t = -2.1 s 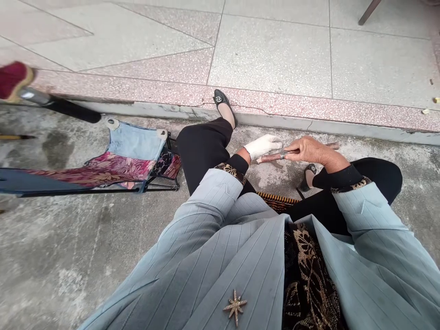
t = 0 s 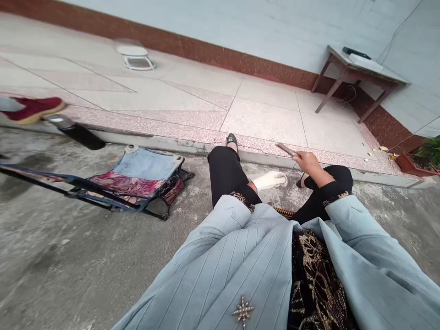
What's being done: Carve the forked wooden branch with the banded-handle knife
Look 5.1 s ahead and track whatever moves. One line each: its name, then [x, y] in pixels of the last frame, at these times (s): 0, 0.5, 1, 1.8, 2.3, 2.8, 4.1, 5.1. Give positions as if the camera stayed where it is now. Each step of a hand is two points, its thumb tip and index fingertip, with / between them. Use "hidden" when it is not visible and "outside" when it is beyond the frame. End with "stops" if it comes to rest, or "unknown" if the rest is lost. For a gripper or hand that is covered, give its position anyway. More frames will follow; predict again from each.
brown wooden stick with metal band: [293, 154] [277, 179] [274, 156] [277, 132] [286, 143] hidden [296, 132] [281, 150]
forked wooden branch: hidden hidden [268, 204] [272, 192] [276, 191] [275, 191] [266, 169] [265, 177]
coil of thin wire: [280, 181] hidden hidden [265, 148] [274, 158] [273, 155] [269, 150] hidden
left hand: [287, 177]/[287, 179] [268, 177]/[268, 180] [269, 180]/[266, 184] [270, 148]/[267, 154] [278, 157]/[275, 163] [280, 157]/[276, 162] [276, 149]/[276, 158] [275, 167]/[272, 170]
right hand: [294, 158]/[294, 158] [278, 184]/[275, 183] [271, 158]/[275, 161] [275, 136]/[275, 138] [288, 145]/[287, 151] unknown

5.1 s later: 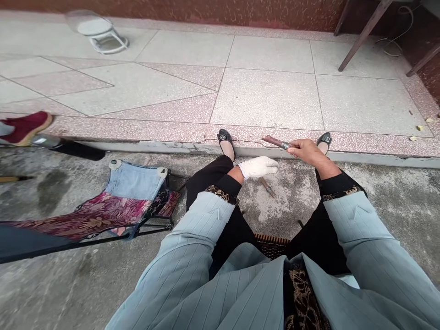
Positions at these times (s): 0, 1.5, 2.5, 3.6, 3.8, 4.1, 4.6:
brown wooden stick with metal band: [286, 147] [278, 181] [290, 150] [297, 136] [291, 150] [283, 179] [294, 140]
coil of thin wire: hidden [270, 168] [268, 159] [280, 171] [277, 171] [270, 167] [278, 168]
left hand: [277, 172]/[275, 175] [276, 165]/[275, 169] [278, 156]/[275, 163] [287, 168]/[285, 176] [286, 172]/[282, 177] [279, 163]/[275, 167] [286, 168]/[284, 175]
right hand: [287, 149]/[290, 153] [281, 182]/[283, 183] [288, 158]/[291, 162] [293, 134]/[297, 144] [289, 154]/[295, 157] [288, 180]/[295, 181] [290, 140]/[297, 148]

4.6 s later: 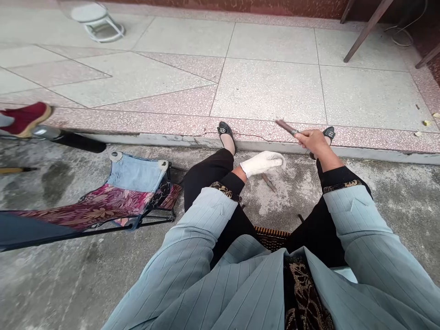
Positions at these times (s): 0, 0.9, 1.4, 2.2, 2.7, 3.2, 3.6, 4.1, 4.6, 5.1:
brown wooden stick with metal band: [296, 134] [298, 133] [282, 183] [300, 134] [283, 168] [292, 135] [282, 182] [297, 133] [290, 155] [292, 141]
coil of thin wire: [278, 162] [280, 163] hidden hidden [271, 156] hidden hidden hidden hidden [281, 176]
left hand: [286, 162]/[284, 169] [288, 161]/[285, 169] [277, 160]/[279, 162] [282, 162]/[282, 168] [274, 155]/[275, 159] [283, 162]/[282, 168] [278, 167]/[276, 170] [283, 165]/[281, 171] [278, 159]/[278, 164] [285, 179]/[285, 183]
right hand: [291, 134]/[298, 142] [293, 133]/[300, 143] [286, 183]/[292, 183] [297, 136]/[302, 142] [286, 172]/[293, 174] [288, 136]/[293, 144] [288, 183]/[292, 184] [295, 137]/[299, 144] [290, 164]/[290, 167] [292, 144]/[295, 148]

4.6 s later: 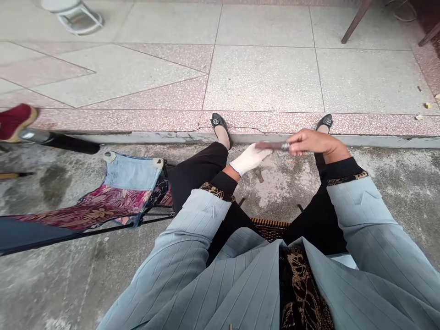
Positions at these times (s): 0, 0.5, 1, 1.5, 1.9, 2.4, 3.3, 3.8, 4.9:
brown wooden stick with metal band: [285, 146] [287, 131] [281, 169] [285, 135] [282, 171] [308, 109] [296, 136] [308, 110] [290, 133]
forked wooden branch: [260, 177] hidden hidden hidden hidden hidden [271, 185] stops
coil of thin wire: hidden [277, 168] hidden hidden hidden [269, 152] [271, 157] [271, 156] [270, 152]
left hand: [274, 151]/[274, 156] [281, 171]/[281, 174] [268, 154]/[270, 157] [278, 168]/[279, 169] [269, 154]/[268, 155] [273, 151]/[274, 155] [275, 150]/[280, 157] [277, 156]/[279, 155] [278, 149]/[276, 148]
right hand: [285, 155]/[285, 158] [288, 135]/[291, 139] [286, 173]/[287, 172] [287, 138]/[290, 141] [286, 172]/[288, 172] [302, 106]/[305, 118] [302, 142]/[298, 147] [308, 105]/[299, 118] [288, 137]/[292, 140]

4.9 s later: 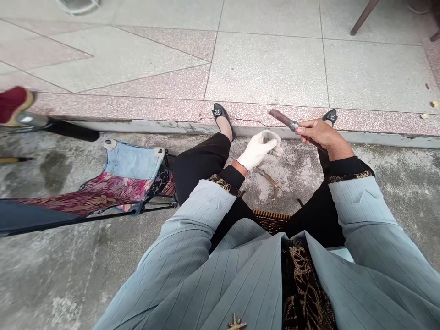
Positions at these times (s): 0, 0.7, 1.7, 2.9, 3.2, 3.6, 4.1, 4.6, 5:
brown wooden stick with metal band: [294, 126] [286, 130] [286, 130] [286, 128] [284, 128] [283, 129] [278, 136] [283, 130] [289, 124]
right hand: [292, 131]/[296, 134] [284, 138]/[291, 138] [281, 139]/[288, 139] [285, 138]/[283, 136] [286, 139]/[282, 136] [285, 139]/[283, 136] [281, 143]/[276, 133] [285, 138]/[280, 127] [286, 134]/[283, 122]

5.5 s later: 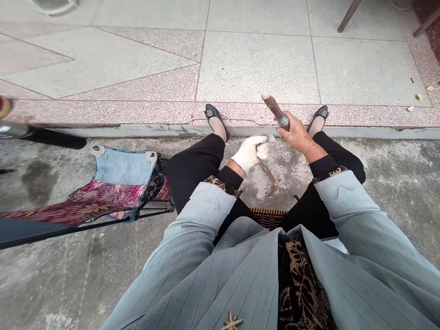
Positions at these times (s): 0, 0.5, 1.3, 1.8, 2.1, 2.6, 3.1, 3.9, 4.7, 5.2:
brown wooden stick with metal band: [283, 120] [280, 120] [292, 95] [284, 150] [279, 137] [280, 121] [283, 132] [276, 159] [283, 133] [286, 114]
forked wooden branch: [270, 176] [268, 175] [258, 178] [264, 170] [262, 173] [262, 173] [262, 172] [268, 178] [268, 178] [257, 165]
coil of thin wire: [266, 147] [265, 144] [257, 134] hidden hidden hidden hidden [255, 139] [268, 152] [261, 136]
left hand: [269, 138]/[271, 141] [271, 140]/[273, 142] [262, 135]/[264, 138] [264, 129]/[262, 132] [259, 123]/[261, 123] [271, 141]/[271, 142] [270, 137]/[271, 140] [263, 139]/[261, 143] [276, 153]/[271, 160] [267, 135]/[267, 141]
right hand: [279, 129]/[274, 116] [274, 131]/[272, 121] [288, 98]/[288, 102] [283, 159]/[286, 152] [283, 144]/[276, 145] [282, 125]/[282, 129] [285, 138]/[286, 142] [283, 160]/[282, 162] [287, 136]/[287, 138] [289, 124]/[284, 125]

